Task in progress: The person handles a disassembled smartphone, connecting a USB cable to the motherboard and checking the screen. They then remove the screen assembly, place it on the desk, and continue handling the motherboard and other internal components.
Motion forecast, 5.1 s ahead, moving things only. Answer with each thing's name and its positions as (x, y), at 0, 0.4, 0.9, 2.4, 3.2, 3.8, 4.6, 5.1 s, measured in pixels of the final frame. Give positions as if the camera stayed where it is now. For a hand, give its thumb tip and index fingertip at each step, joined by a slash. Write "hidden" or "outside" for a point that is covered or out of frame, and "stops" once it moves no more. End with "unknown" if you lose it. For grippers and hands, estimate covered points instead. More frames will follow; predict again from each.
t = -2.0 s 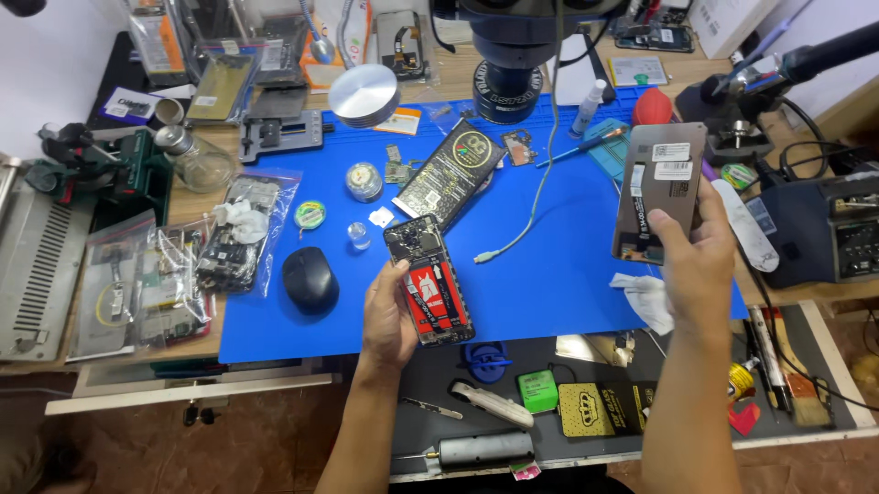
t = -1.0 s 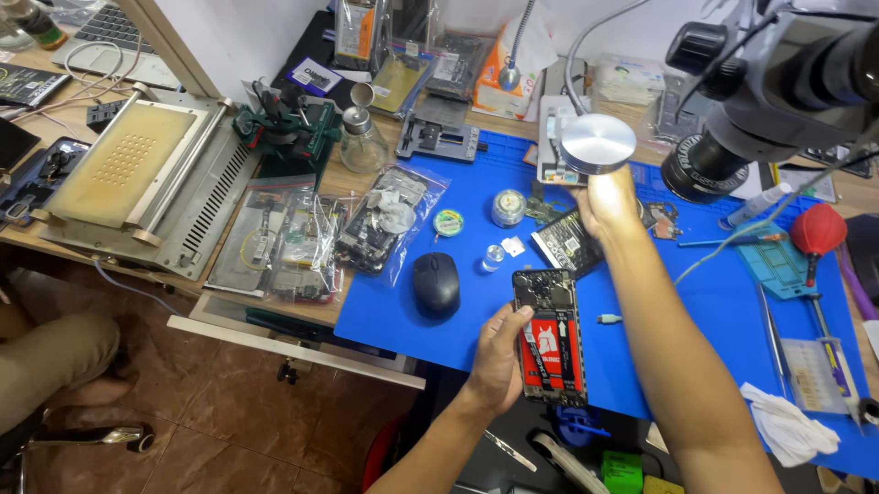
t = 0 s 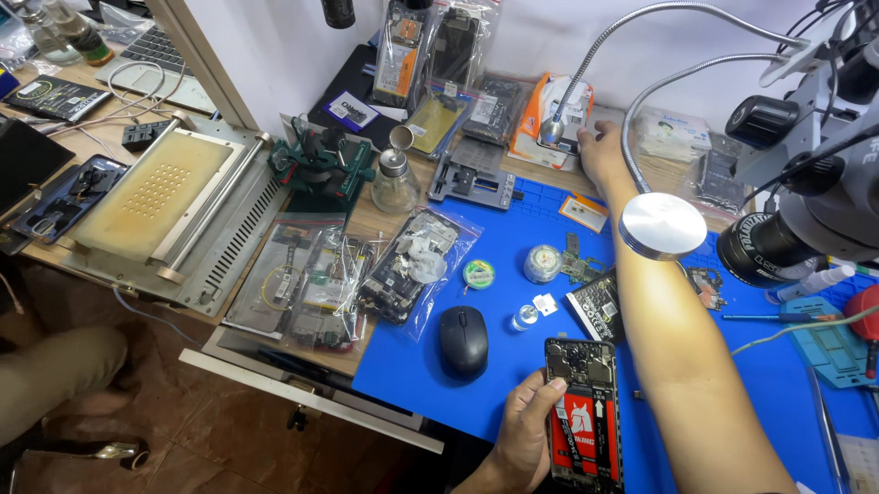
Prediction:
opened smartphone with red battery: (584, 414) (577, 408) (603, 411) (576, 392) (576, 391) (579, 403) (594, 428) (594, 422)
phone screen assembly with barcode labels: (593, 126) (617, 149) stops
left hand: (563, 379)/(581, 376) (560, 377)/(563, 371) (589, 382)/(597, 374) (597, 406)/(602, 369) (548, 398)/(581, 370) (598, 424)/(587, 377) (625, 458)/(600, 409) (619, 446)/(598, 399)
right hand: (582, 128)/(597, 123) (613, 213)/(611, 211) (657, 432)/(646, 389) (633, 475)/(637, 448) (620, 417)/(593, 398) (635, 412)/(622, 375) (617, 422)/(622, 344) (616, 412)/(622, 340)

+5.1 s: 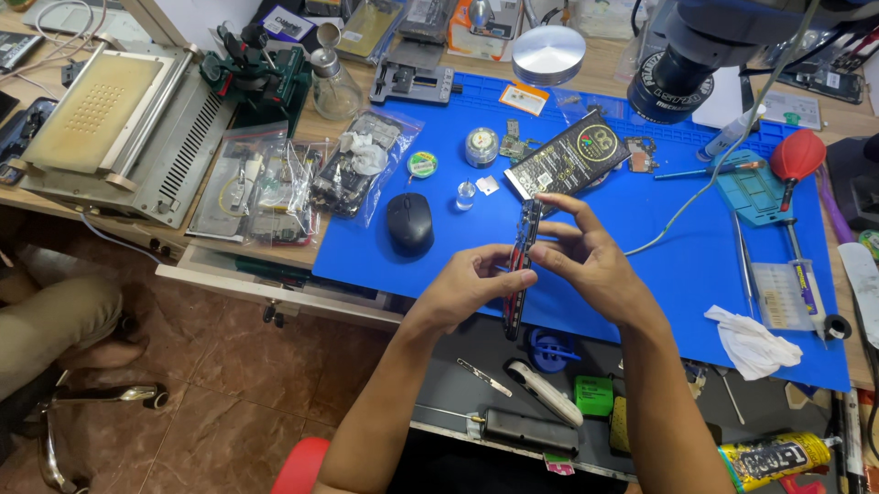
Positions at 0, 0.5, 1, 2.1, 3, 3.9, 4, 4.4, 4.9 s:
opened smartphone with red battery: (521, 269) (505, 256) (433, 216) (417, 218) (425, 225) (448, 221) (451, 212) (460, 219) (510, 231)
left hand: (536, 277)/(530, 255) (519, 262)/(517, 241) (409, 210)/(455, 191) (390, 221)/(445, 187) (390, 228)/(452, 193) (419, 222)/(477, 199) (418, 212)/(475, 192) (435, 223)/(483, 204) (508, 254)/(484, 217)
right hand: (537, 254)/(543, 195) (512, 239)/(513, 181) (494, 239)/(501, 199) (462, 261)/(458, 260) (473, 287)/(478, 279) (468, 318)/(472, 257) (465, 302)/(470, 255) (483, 296)/(473, 256) (532, 279)/(527, 255)

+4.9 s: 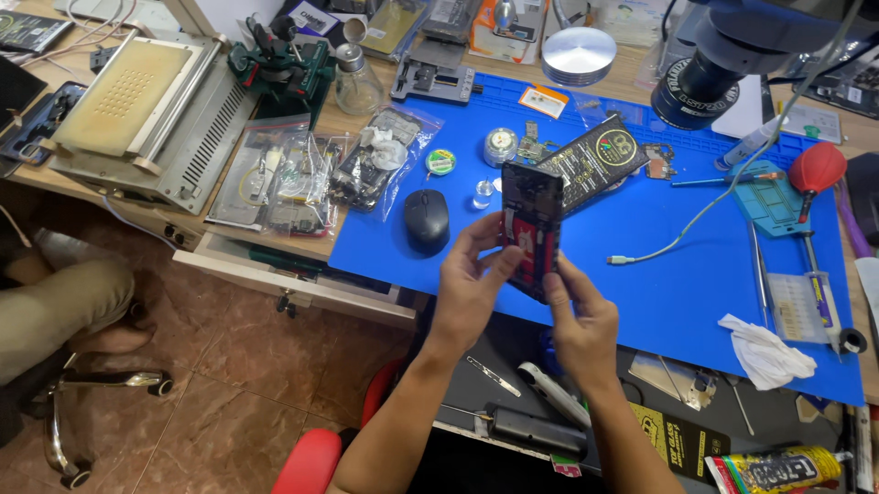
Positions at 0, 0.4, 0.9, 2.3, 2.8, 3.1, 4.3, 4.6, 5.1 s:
opened smartphone with red battery: (530, 231) (521, 263) (538, 282) (519, 271) (535, 268) (533, 270) (522, 298) (511, 290) (509, 289)
left hand: (528, 253)/(504, 215) (522, 249)/(535, 235) (538, 276)/(552, 259) (497, 270)/(520, 241) (515, 274)/(522, 250) (505, 258)/(515, 258) (526, 269)/(519, 268) (532, 264)/(517, 263) (540, 268)/(520, 253)
right hand: (549, 279)/(545, 255) (554, 288)/(534, 268) (558, 252)/(571, 208) (503, 310)/(512, 256) (522, 309)/(548, 254) (518, 306)/(544, 261) (548, 318)/(541, 308) (568, 284)/(555, 283) (542, 286)/(537, 286)

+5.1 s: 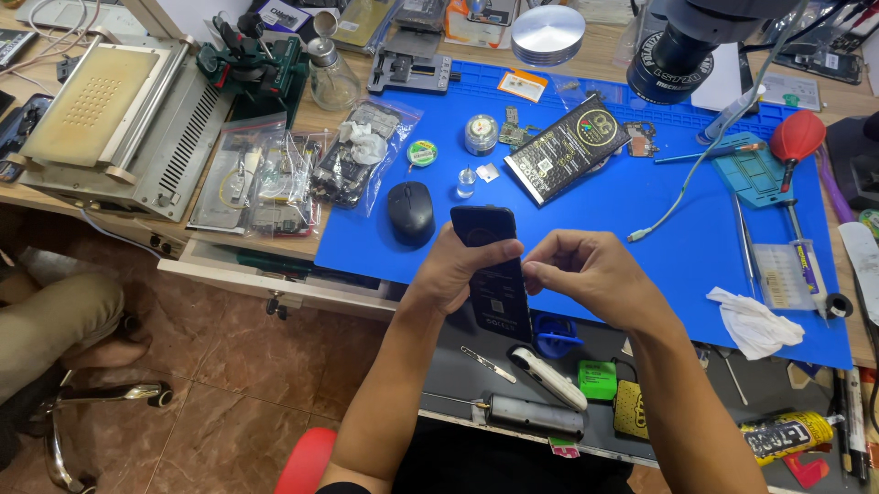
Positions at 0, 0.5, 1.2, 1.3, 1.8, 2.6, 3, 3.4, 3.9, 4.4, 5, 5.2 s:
left hand: (522, 251)/(502, 238) (527, 252)/(508, 238) (527, 255)/(511, 242) (527, 254)/(511, 242) (531, 257)/(514, 244) (530, 258)/(512, 246) (533, 257)/(515, 244) (535, 256)/(516, 244) (537, 256)/(518, 246) (535, 251)/(516, 241) (522, 298)/(510, 271) (518, 319)/(520, 207)
right hand: (525, 270)/(520, 269) (521, 270)/(520, 272) (523, 273)/(521, 273) (524, 273)/(521, 274) (525, 273)/(524, 276) (525, 275)/(522, 276) (524, 274)/(523, 275) (525, 274)/(524, 274) (527, 274)/(526, 276) (530, 269)/(526, 271) (514, 300)/(530, 283) (531, 292)/(541, 277)

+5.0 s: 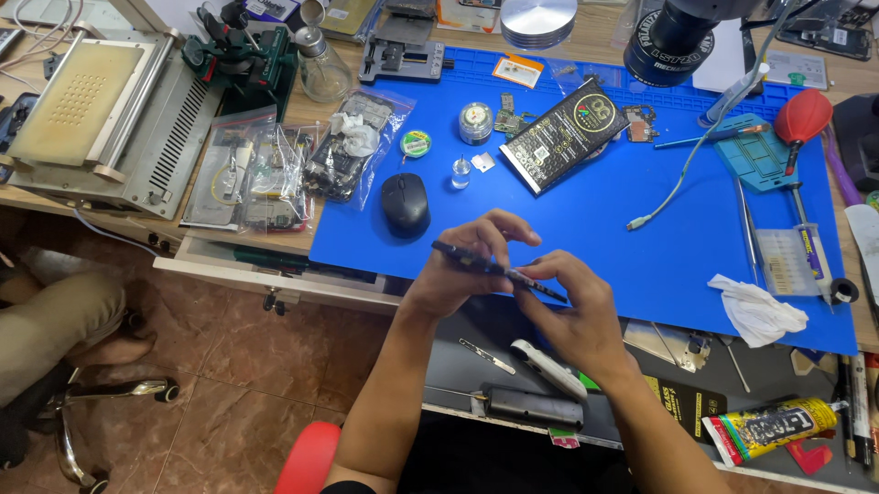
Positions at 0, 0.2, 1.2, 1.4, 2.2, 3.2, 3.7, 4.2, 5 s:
opened smartphone with red battery: (501, 272) (495, 268) (482, 245) (498, 245) (520, 235) (527, 241) (525, 242) (526, 241) (556, 235)
black and gold screen protector package: (563, 136) (563, 136) (559, 129) (625, 132) (636, 124) (640, 123) (646, 121) (698, 168) (693, 182)
left hand: (517, 291)/(505, 263) (513, 312)/(514, 198) (483, 250)/(490, 262) (496, 254)/(511, 253) (528, 239)/(527, 255) (524, 249)/(539, 258) (524, 249)/(539, 256) (522, 253)/(536, 254) (561, 245)/(568, 244)
right hand: (511, 292)/(526, 275) (527, 284)/(537, 269) (561, 173)/(560, 154) (625, 173)/(638, 146) (531, 278)/(534, 201) (630, 152)/(625, 132) (665, 171)/(668, 159) (737, 206)/(733, 184) (566, 233)/(559, 203)

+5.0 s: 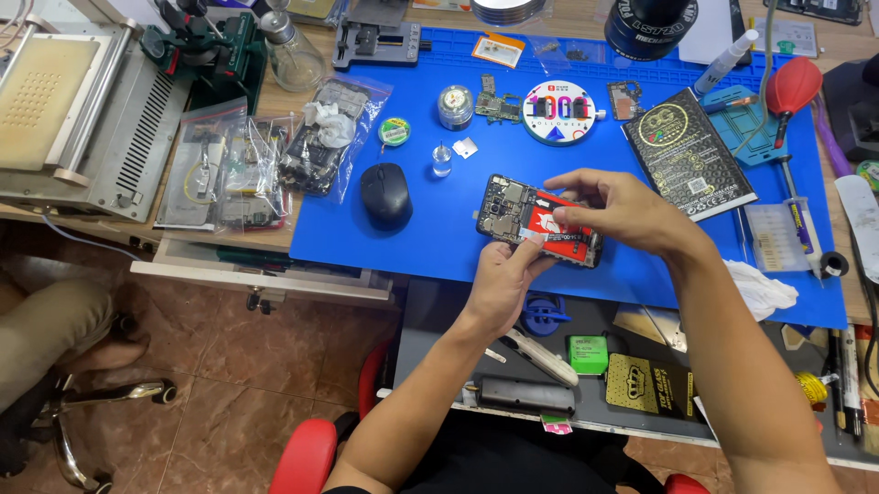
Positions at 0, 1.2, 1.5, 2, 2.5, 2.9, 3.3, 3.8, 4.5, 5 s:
clear zip bag with gray phone panel: (199, 170) (199, 170) (199, 170) (199, 170) (203, 163) (202, 156) (190, 150) (194, 157) (189, 178) (191, 183)
left hand: (547, 231)/(554, 230) (406, 250)/(419, 232) (219, 176)/(191, 163) (217, 167)/(221, 158) (232, 169)/(179, 167) (233, 169)/(184, 160) (159, 172)/(174, 141) (176, 158)/(164, 137) (228, 137)/(215, 121) (324, 121)/(317, 110)
right hand: (551, 219)/(544, 188) (544, 215)/(540, 187) (544, 212)/(545, 184) (553, 191)/(549, 171) (547, 197)/(541, 174) (537, 201)/(531, 177) (533, 203)/(527, 179) (539, 205)/(535, 179) (561, 207)/(560, 183) (560, 222)/(568, 193)

